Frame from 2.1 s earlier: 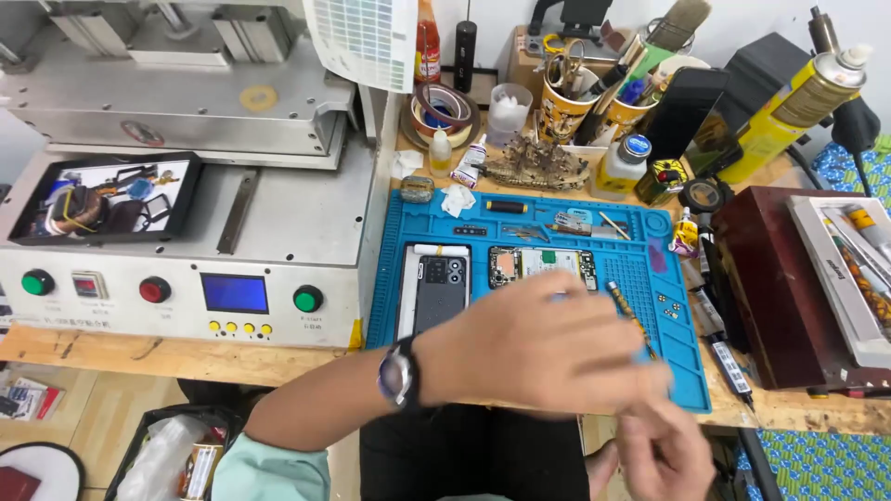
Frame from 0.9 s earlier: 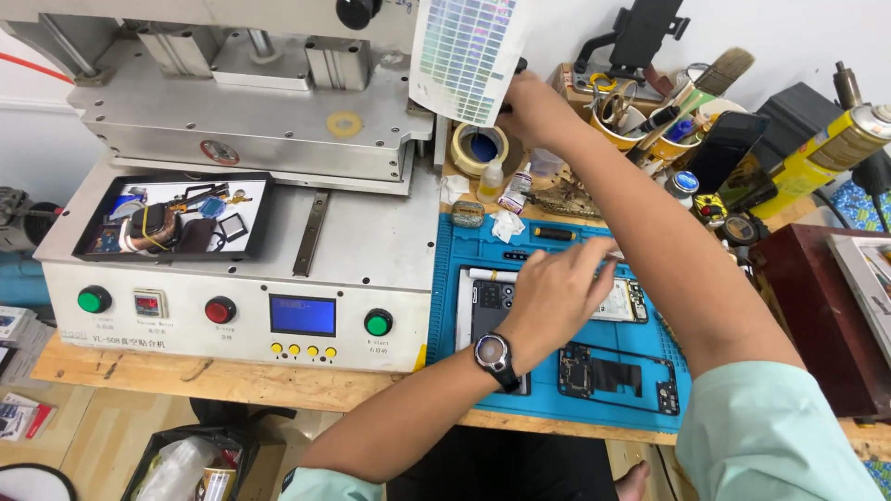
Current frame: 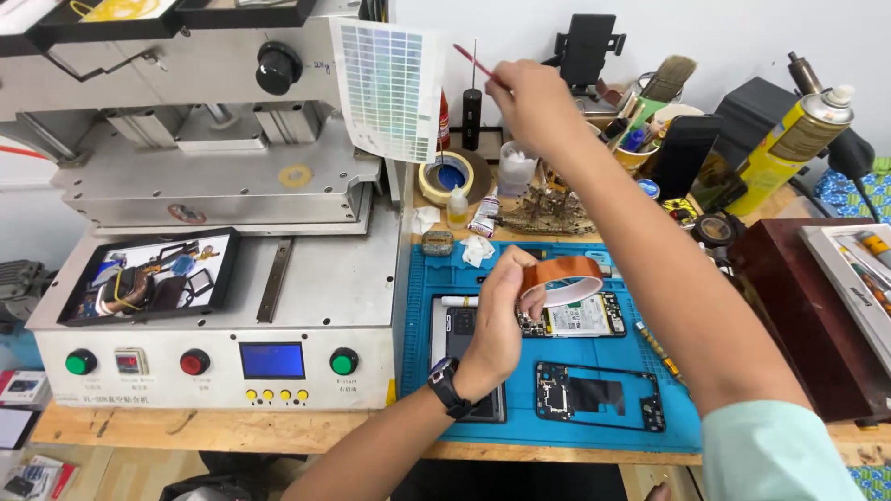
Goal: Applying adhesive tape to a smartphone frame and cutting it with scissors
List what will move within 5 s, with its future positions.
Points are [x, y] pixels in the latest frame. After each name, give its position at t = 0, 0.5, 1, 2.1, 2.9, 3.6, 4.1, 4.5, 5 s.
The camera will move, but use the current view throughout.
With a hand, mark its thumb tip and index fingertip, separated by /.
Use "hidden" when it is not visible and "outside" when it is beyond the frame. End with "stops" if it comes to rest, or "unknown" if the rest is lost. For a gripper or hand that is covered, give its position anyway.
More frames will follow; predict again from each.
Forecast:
orange polyimide tape roll: [561, 283] [568, 257] outside [690, 485] [676, 476] [678, 494] [683, 492] [691, 498] [634, 500]
thin red tape roll: [480, 65] [458, 163] stops
left hand: [522, 267]/[531, 288] [551, 290]/[574, 271] outside outside outside outside outside/[619, 492] outside/[618, 496] outside/[581, 500]
right hand: [488, 94]/[493, 113] [501, 145]/[483, 132] outside [706, 473]/[660, 447] [682, 488]/[649, 452] outside/[653, 475] outside outside outside

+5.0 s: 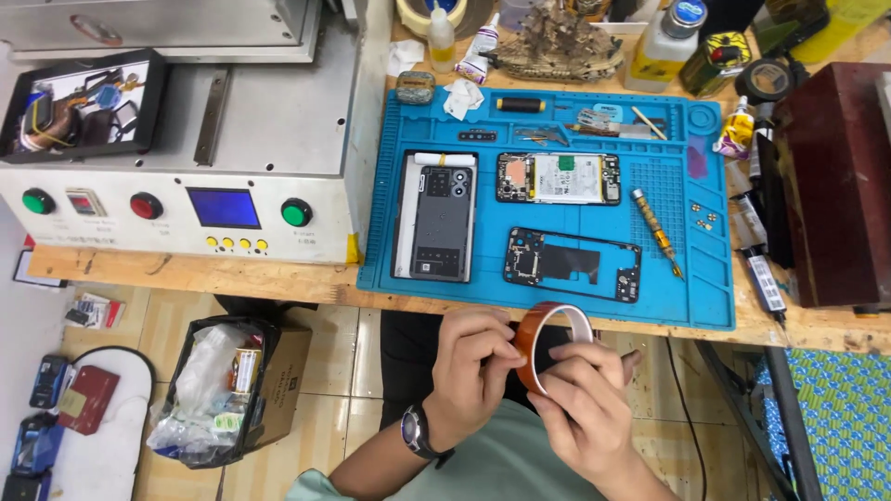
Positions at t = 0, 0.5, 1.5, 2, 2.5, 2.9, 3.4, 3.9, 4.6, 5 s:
orange polyimide tape roll: [553, 348] [557, 357] [451, 326] [374, 345] [364, 299] [460, 286] [527, 247] [540, 237] [671, 141] [657, 150]
gold-handled scissors: hidden hidden outside outside [614, 97] [644, 346] [611, 353] [641, 337] [760, 410] [736, 396]
amber piece of tape: hidden hidden hidden hidden hidden hidden hidden hidden [768, 180] [717, 257]
left hand: [506, 346]/[508, 346] [526, 357]/[529, 350] [401, 309]/[394, 309] [274, 338]/[266, 351] [273, 290]/[283, 300] [413, 245]/[415, 255] [528, 232]/[540, 230] [566, 231]/[592, 248] [737, 157]/[769, 176] [718, 259]/[716, 240]
right hand: [535, 392]/[537, 384] [534, 402]/[539, 386] [442, 378]/[441, 351] outside unknown

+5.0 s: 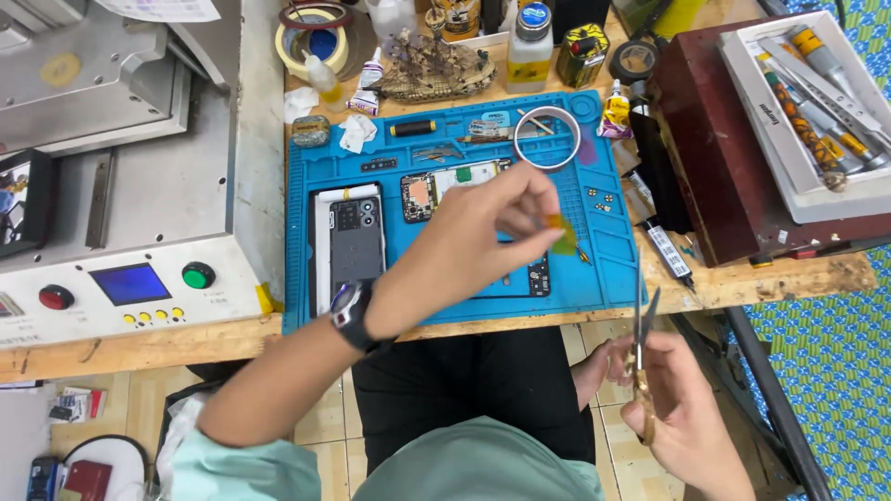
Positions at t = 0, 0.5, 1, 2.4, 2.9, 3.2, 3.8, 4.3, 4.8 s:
gold-handled scissors: [639, 359] [589, 348] [634, 346] [628, 349] [620, 345] [615, 346] [604, 345] [596, 343] [609, 321]
amber piece of tape: [561, 234] [461, 275] [471, 293] [467, 304] [462, 299] [463, 304] [460, 307] [462, 308] [456, 270]
left hand: [565, 235]/[553, 218] [468, 295]/[460, 263] [464, 310]/[472, 285] [463, 332]/[467, 293] [459, 329]/[466, 289] [462, 328]/[467, 293] [459, 330]/[468, 295] [460, 329]/[468, 300] [454, 317]/[443, 270]
right hand: [622, 401]/[623, 344] [593, 396]/[591, 343] [657, 398]/[630, 345] [662, 402]/[630, 347] [656, 396]/[621, 343] [653, 397]/[615, 344] [636, 398]/[600, 349] [633, 392]/[592, 346] [637, 365]/[604, 319]

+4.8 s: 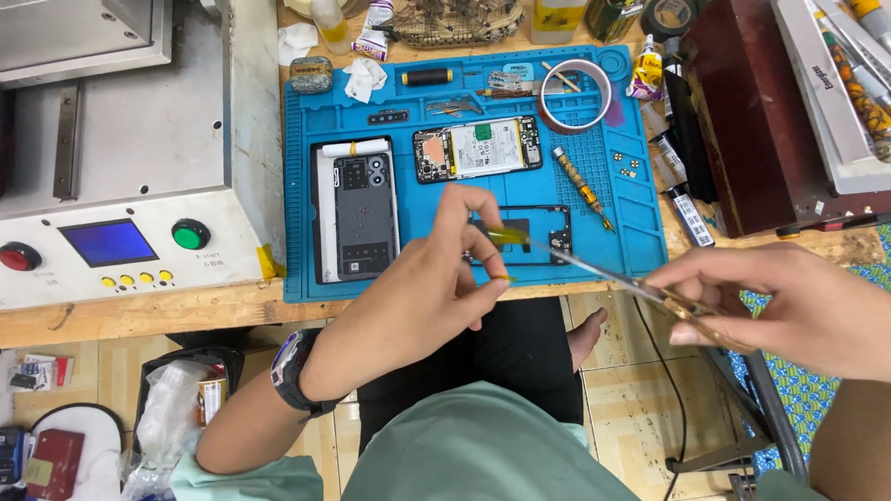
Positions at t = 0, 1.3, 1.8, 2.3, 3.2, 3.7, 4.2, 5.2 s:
gold-handled scissors: [651, 294] [597, 99] stops
black smartphone midframe: [507, 237] [507, 237] [507, 237] [513, 229] [521, 232] [535, 240] [531, 248] [527, 248]
amber piece of tape: [504, 237] [463, 262] [457, 247] [473, 186] [491, 240] [511, 275] [519, 286] [516, 283]
narrow amber tape sliver: hidden hidden [523, 250] [525, 229] [530, 192] [522, 225] [513, 240] [515, 242]
left hand: [498, 287]/[490, 236] [481, 309]/[444, 257] [479, 277]/[441, 239] [490, 205]/[465, 176] [486, 238]/[481, 221] [500, 234]/[507, 277] [512, 242]/[512, 291] [501, 286]/[511, 290]
right hand: [673, 338]/[639, 291] [513, 292]/[506, 268] [528, 259]/[529, 256] [553, 236]/[562, 219] [540, 205]/[543, 197] [538, 215]/[540, 227] [526, 232]/[533, 237] [522, 237]/[532, 240]

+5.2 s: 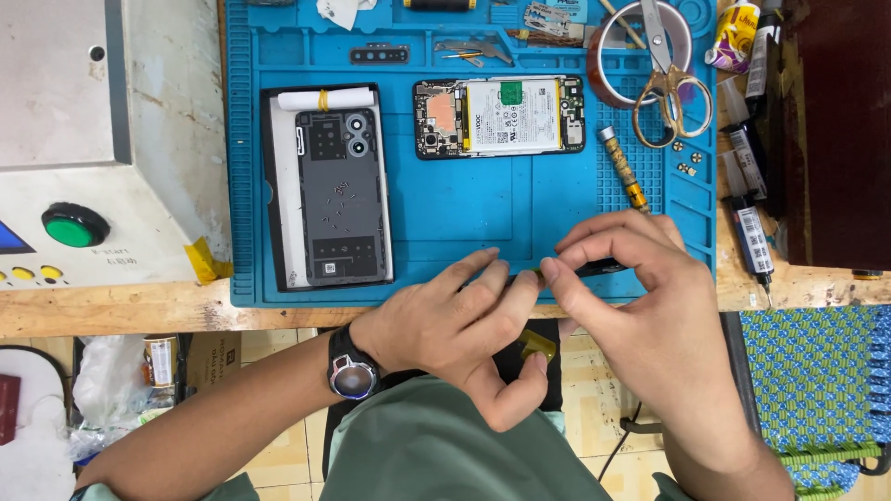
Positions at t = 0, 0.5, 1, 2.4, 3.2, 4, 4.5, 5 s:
black smartphone midframe: [546, 276] [547, 276] [551, 273] [543, 271] [546, 261] [563, 235] stops
amber piece of tape: [537, 345] [528, 339] [519, 346] [511, 347] [496, 307] [493, 247] [490, 252] [488, 271]
narrow amber tape sliver: [536, 274] [540, 273] [543, 272] [531, 274] [526, 247] hidden hidden hidden
left hand: [515, 342]/[531, 357] [510, 327]/[526, 355] [499, 349]/[509, 337] [492, 350]/[521, 286] [490, 277]/[496, 266] [499, 224]/[478, 245] [486, 229]/[478, 255] [489, 237]/[475, 266]
right hand: [546, 268]/[560, 276] [551, 267]/[565, 277] [583, 267]/[583, 252] [573, 282]/[541, 267] [555, 257]/[573, 254] [513, 222]/[495, 233] [515, 219]/[497, 236] [515, 220]/[499, 240]

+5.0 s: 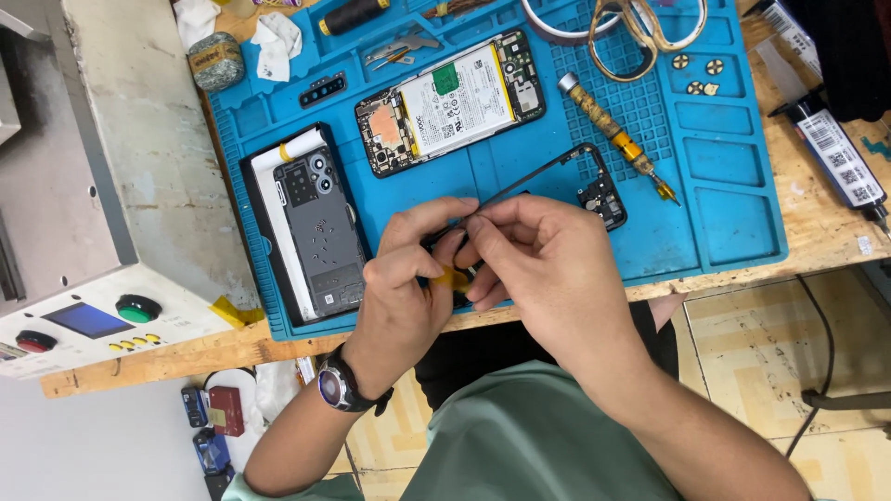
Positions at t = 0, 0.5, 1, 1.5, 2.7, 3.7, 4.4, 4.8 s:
black smartphone midframe: [523, 223] [517, 225] [517, 224] [509, 224] [516, 225] [488, 256] [505, 210] [500, 239]
amber piece of tape: [448, 280] [455, 277] [457, 278] [455, 275] [464, 258] [424, 286] [288, 295] [401, 304]
left hand: [446, 242]/[428, 279] [439, 251]/[429, 284] [443, 251]/[430, 282] [437, 253]/[433, 273] [447, 247]/[439, 269] [390, 268]/[416, 273] [327, 278]/[268, 292] [433, 315]/[375, 307]
right hand: [469, 218]/[460, 242] [467, 223]/[456, 244] [468, 222]/[457, 242] [466, 219]/[457, 239] [468, 221]/[457, 237] [560, 196]/[544, 181] [608, 233]/[598, 216] [581, 314]/[587, 287]

